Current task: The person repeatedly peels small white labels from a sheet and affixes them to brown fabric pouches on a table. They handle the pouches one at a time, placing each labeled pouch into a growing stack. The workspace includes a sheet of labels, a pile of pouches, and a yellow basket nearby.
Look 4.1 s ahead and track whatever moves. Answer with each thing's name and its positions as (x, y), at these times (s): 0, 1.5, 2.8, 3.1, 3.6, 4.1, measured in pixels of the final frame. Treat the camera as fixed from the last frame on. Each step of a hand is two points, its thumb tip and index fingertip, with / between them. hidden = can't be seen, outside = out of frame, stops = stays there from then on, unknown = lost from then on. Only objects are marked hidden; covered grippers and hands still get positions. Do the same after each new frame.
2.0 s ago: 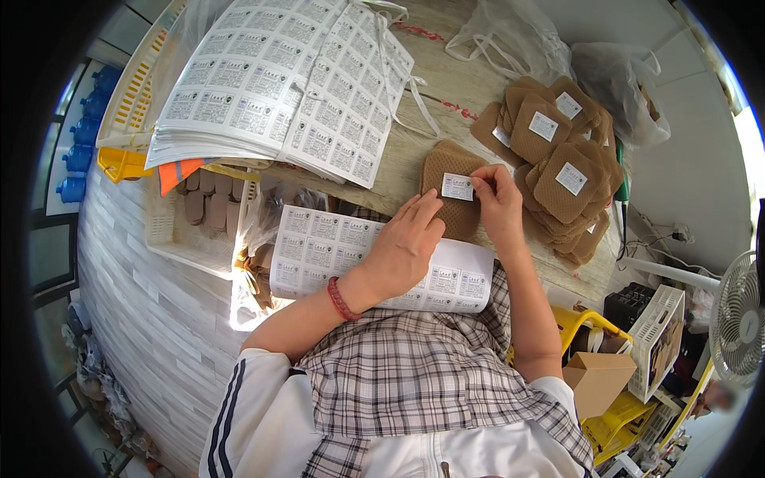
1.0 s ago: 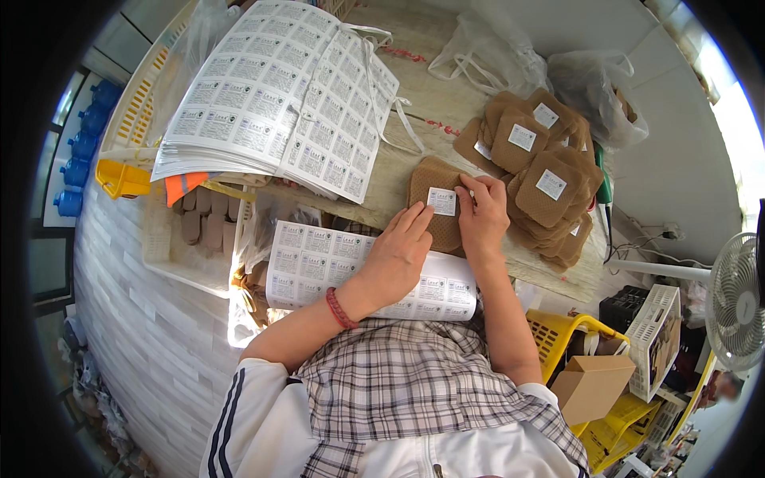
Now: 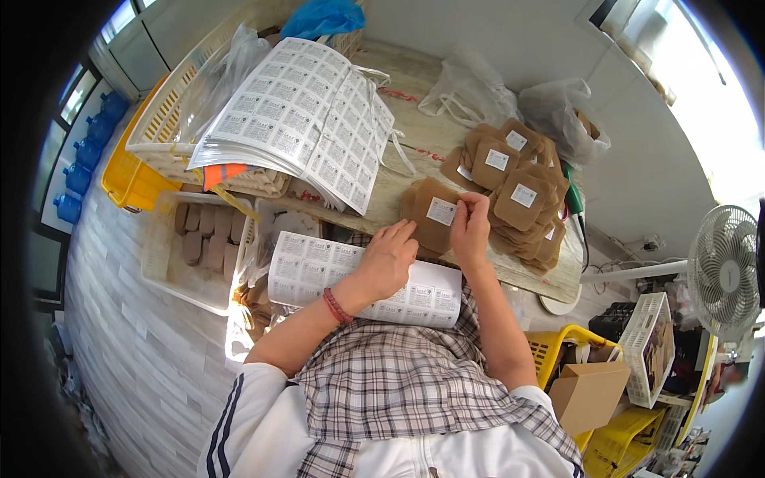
white label sheet: (353, 275) (384, 284) (374, 292) (376, 292) (378, 292) (382, 277)
brown fabric pouch: (436, 216) (528, 187) stops
small white label: (441, 212) (533, 184) stops
small white label: hidden hidden (417, 297) (419, 297) (425, 295) (436, 220)
left hand: (410, 257)/(407, 256) (438, 259)/(436, 260) (396, 284)/(395, 282) (399, 283)/(398, 282) (402, 277)/(400, 277) (410, 260)/(410, 256)
right hand: (461, 204)/(464, 194) (506, 276)/(513, 269) (436, 299)/(435, 287) (436, 300)/(437, 291) (435, 303)/(437, 303) (450, 212)/(450, 213)

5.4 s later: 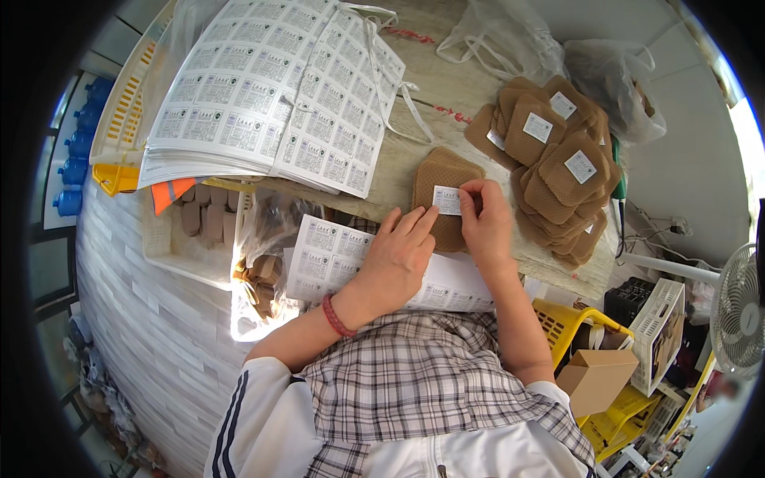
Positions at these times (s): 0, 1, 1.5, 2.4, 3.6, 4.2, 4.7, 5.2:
white label sheet: (388, 270) (389, 269) (400, 275) (404, 287) (406, 267) stops
brown fabric pouch: (445, 206) (452, 198) (576, 171) stops
small white label: (448, 201) (458, 189) (581, 166) stops
small white label: hidden hidden hidden (424, 274) (448, 198) stops
left hand: (421, 253)/(424, 247) (422, 248)/(417, 247) (437, 245)/(432, 245) (404, 263)/(401, 259) (422, 252)/(422, 247) stops
right hand: (462, 195)/(466, 190) (481, 186)/(487, 182) (484, 240)/(492, 222) (443, 272)/(445, 273) (465, 191)/(467, 191) (463, 193)/(467, 192) (458, 196)/(466, 186) (470, 193)/(471, 180)

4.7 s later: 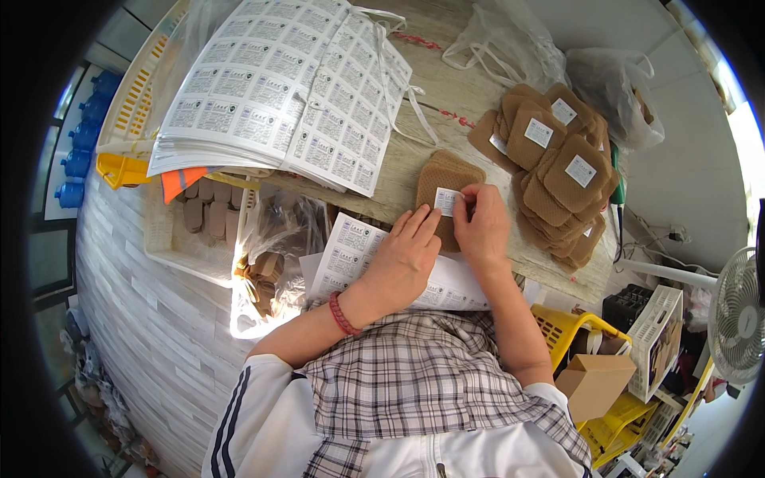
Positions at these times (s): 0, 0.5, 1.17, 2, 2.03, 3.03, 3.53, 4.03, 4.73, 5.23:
white label sheet: (406, 269) (406, 268) (411, 266) (414, 290) (414, 290) (421, 279) (423, 276) (422, 278) (425, 277) (428, 273)
brown fabric pouch: (445, 206) (445, 206) (463, 198) (576, 180) stops
brown fabric pouch: hidden hidden (441, 209) (441, 209) (441, 209) (441, 209) (441, 209) (441, 209) (442, 206) (529, 179)
small white label: (447, 202) (449, 201) (470, 187) (581, 176) stops
small white label: hidden hidden hidden (426, 273) (425, 273) (448, 202) (445, 203) (443, 205) (442, 203) (537, 172)
left hand: (425, 254)/(428, 246) (422, 250)/(428, 243) (427, 246)/(425, 244) (407, 257)/(407, 253) (407, 257)/(406, 253) (417, 247)/(417, 245) (416, 246)/(418, 243) (415, 248)/(418, 245) (418, 242)/(413, 244) (419, 238)/(415, 238)
right hand: (460, 198)/(468, 188) (472, 195)/(474, 182) (496, 188)/(502, 185) (446, 272)/(446, 266) (446, 272)/(446, 266) (464, 196)/(464, 197) (460, 196)/(463, 196) (457, 202)/(461, 197) (466, 192)/(468, 192) (558, 179)/(564, 175)

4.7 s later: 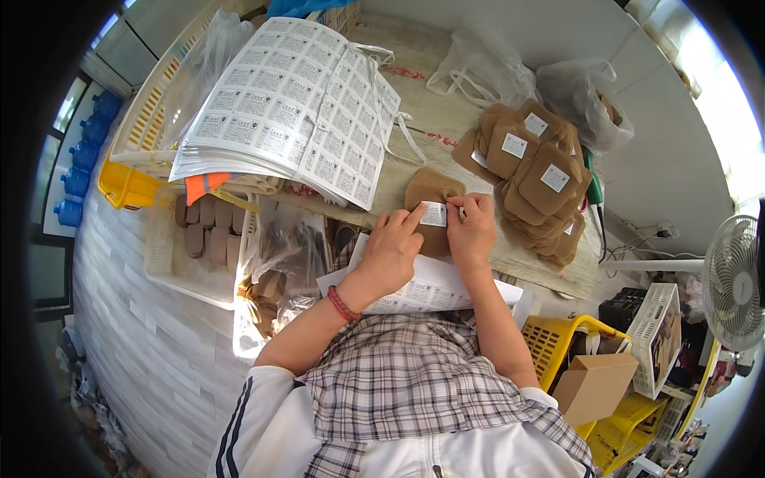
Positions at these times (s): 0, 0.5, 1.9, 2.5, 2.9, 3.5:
brown fabric pouch: (433, 216) (508, 186) (541, 182) stops
small white label: (433, 214) (515, 178) (545, 177) stops
small white label: hidden hidden (405, 270) (406, 271) (416, 275) (435, 210)
left hand: (413, 250)/(408, 253) (414, 247)/(410, 247) (396, 255)/(394, 255) (397, 256)/(395, 256) (397, 256)/(395, 257) (412, 250)/(411, 246)
right hand: (454, 204)/(455, 203) (535, 183)/(540, 179) (427, 273)/(424, 263) (424, 269)/(428, 266) (427, 284)/(432, 284) (449, 203)/(449, 203)

